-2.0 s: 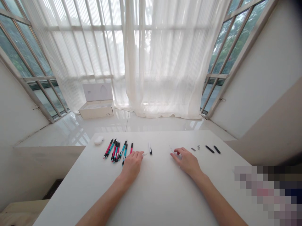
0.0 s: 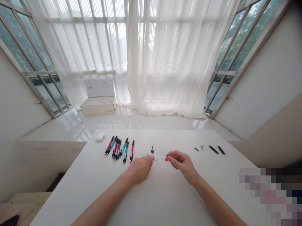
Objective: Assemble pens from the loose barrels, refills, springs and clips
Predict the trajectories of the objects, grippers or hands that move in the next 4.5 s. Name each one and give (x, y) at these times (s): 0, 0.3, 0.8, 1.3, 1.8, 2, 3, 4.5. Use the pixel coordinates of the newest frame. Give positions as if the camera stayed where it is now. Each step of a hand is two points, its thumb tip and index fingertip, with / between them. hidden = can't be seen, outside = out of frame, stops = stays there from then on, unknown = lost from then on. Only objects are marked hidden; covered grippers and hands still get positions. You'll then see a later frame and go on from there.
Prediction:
white pen barrel with black clip: (155, 160) (155, 161) (155, 162) (156, 167) (155, 163) (155, 161) (154, 161) (156, 166)
thin pen refill: (162, 159) (161, 161) (159, 161) (158, 167) (159, 162) (159, 161) (159, 161) (159, 165)
small pen spring: (196, 149) (196, 149) (196, 149) (196, 149) (195, 148) (195, 148) (163, 161) (157, 165)
left hand: (150, 163)/(153, 162) (151, 164)/(154, 162) (152, 165)/(155, 163) (154, 167)/(152, 170) stops
right hand: (167, 158)/(166, 158) (164, 161)/(163, 162) (163, 163)/(162, 164) (159, 168)/(159, 171) (197, 150)/(196, 150) (197, 151)/(196, 150) (166, 161)/(164, 162) (194, 146)/(195, 147)

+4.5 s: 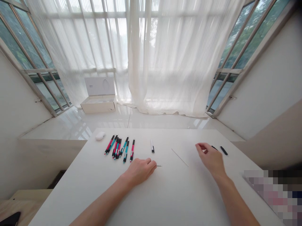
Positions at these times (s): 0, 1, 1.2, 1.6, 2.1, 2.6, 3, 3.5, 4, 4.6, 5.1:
white pen barrel with black clip: (156, 166) (154, 161) (153, 160) (154, 161) hidden hidden hidden (153, 166) (153, 166) hidden hidden
thin pen refill: (160, 166) (158, 161) (157, 159) hidden hidden hidden hidden hidden hidden hidden hidden
small pen spring: (158, 166) (156, 161) (155, 160) (155, 162) hidden hidden hidden hidden hidden hidden hidden
black pen grip section: (214, 148) (198, 138) (168, 154) (162, 160) (159, 163) stops
left hand: (155, 167)/(152, 168) (152, 163)/(151, 164) (152, 162)/(150, 163) (153, 163)/(152, 164) (153, 166)/(156, 163) (155, 167)/(153, 167) (155, 168)/(154, 166) (155, 169)/(154, 166) (155, 168)/(154, 166) (154, 166)/(153, 166) (153, 166)/(153, 167)
right hand: (196, 146)/(196, 147) (200, 144)/(201, 141) (174, 155)/(173, 154) (167, 161)/(166, 161) (164, 164)/(163, 164) (162, 166)/(162, 167) (164, 165)/(164, 172) (163, 166)/(163, 171) (163, 168)/(162, 169) (189, 147)/(189, 149) (205, 149)/(204, 148)

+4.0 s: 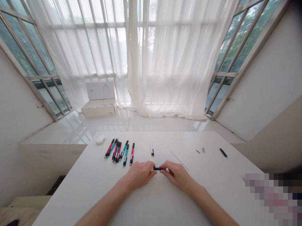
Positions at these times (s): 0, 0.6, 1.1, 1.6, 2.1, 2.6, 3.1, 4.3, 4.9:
white pen barrel with black clip: (152, 169) hidden hidden hidden hidden hidden (152, 166) (154, 165) (141, 154)
black pen grip section: (158, 169) (157, 167) (157, 167) (156, 164) (157, 164) (158, 166) (159, 165) (161, 164) (142, 150)
silver pen tip: (203, 151) (203, 151) (203, 150) (184, 150) (163, 164) (162, 166) hidden hidden hidden
left hand: (154, 171)/(154, 170) (153, 169)/(152, 170) (153, 169)/(153, 170) (152, 166)/(153, 166) (153, 167)/(153, 166) (153, 168)/(154, 168) (153, 167)/(154, 166) (153, 166)/(151, 168) (139, 160)/(142, 157)
right hand: (163, 171)/(161, 172) (188, 150)/(188, 151) (204, 151)/(203, 151) (185, 151)/(185, 150) (164, 164)/(163, 165) (164, 165)/(164, 170) (165, 165)/(169, 175) (166, 160)/(172, 174) (194, 151)/(195, 162)

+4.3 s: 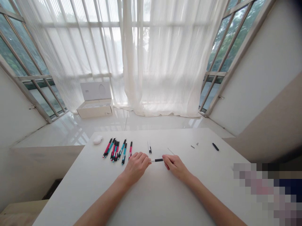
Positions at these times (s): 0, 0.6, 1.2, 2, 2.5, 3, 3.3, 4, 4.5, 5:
white pen barrel with black clip: (152, 161) (139, 152) hidden hidden (129, 156) stops
white pen barrel with black clip: (150, 148) (150, 148) (150, 148) (150, 148) (150, 146) (161, 152) (162, 153) (162, 153) (162, 155) (164, 156)
thin pen refill: (171, 151) (171, 151) (171, 151) (171, 151) (173, 151) (179, 142) (175, 144) (171, 147) (167, 152) (168, 153)
black pen grip section: (159, 160) (141, 148) (133, 145) stops
left hand: (151, 162)/(149, 164) (137, 158)/(141, 155) (137, 157)/(138, 155) (152, 146)/(146, 146) (150, 143)/(152, 147) (159, 155)/(160, 155) (160, 156)/(160, 156) (159, 156)/(160, 156) (161, 157)/(161, 158) (161, 158)/(160, 161)
right hand: (163, 156)/(169, 168) (189, 146)/(190, 156) (218, 176)/(220, 175) (189, 144)/(189, 147) (172, 151)/(173, 155) (176, 142)/(176, 146) (180, 141)/(179, 143) (169, 149)/(169, 151) (165, 155)/(164, 159) (195, 138)/(193, 140)

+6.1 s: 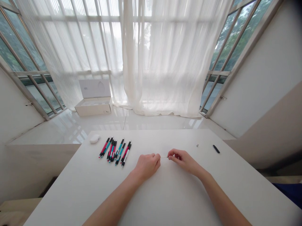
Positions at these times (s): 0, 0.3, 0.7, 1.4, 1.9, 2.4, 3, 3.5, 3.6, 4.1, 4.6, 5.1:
small pen spring: (168, 157) (169, 156) (164, 159) (163, 159) (162, 158) (162, 157) hidden hidden hidden hidden hidden hidden
black pen grip section: (216, 149) (216, 149) (216, 149) (216, 149) (205, 138) (171, 154) (164, 156) stops
right hand: (170, 158)/(169, 160) (170, 157)/(170, 159) (166, 160)/(165, 161) (212, 146)/(214, 145) (207, 143)/(207, 141) (175, 154)/(173, 154) (168, 158)/(167, 157) (167, 158)/(167, 160) (167, 158)/(169, 163) (167, 158)/(167, 162) (166, 157)/(168, 165) (166, 159)/(164, 159)

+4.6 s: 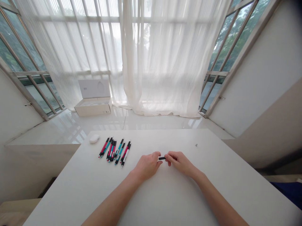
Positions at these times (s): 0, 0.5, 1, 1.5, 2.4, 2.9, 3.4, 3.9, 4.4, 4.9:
white pen barrel with black clip: (158, 159) hidden hidden hidden (157, 154) (157, 155) (158, 156) (158, 156) (151, 150) (130, 161)
black pen grip section: (162, 158) (162, 157) (164, 158) (162, 153) (162, 154) (162, 155) (162, 156) (164, 155) (157, 149) hidden
silver pen tip: (196, 145) (196, 145) (197, 145) (174, 150) (166, 153) hidden hidden hidden (160, 147) hidden
left hand: (160, 162)/(159, 158) (160, 161)/(159, 159) (159, 161)/(161, 160) (157, 158)/(158, 156) (158, 157)/(158, 158) (158, 157)/(158, 156) (157, 157)/(158, 157) (159, 157)/(159, 157) (149, 153)/(150, 152) (131, 146)/(131, 146)
right hand: (166, 156)/(167, 164) (166, 158)/(164, 158) (197, 145)/(199, 143) (176, 149)/(175, 149) (167, 153)/(167, 156) (166, 154)/(172, 163) (166, 154)/(171, 164) (167, 153)/(172, 163) stops

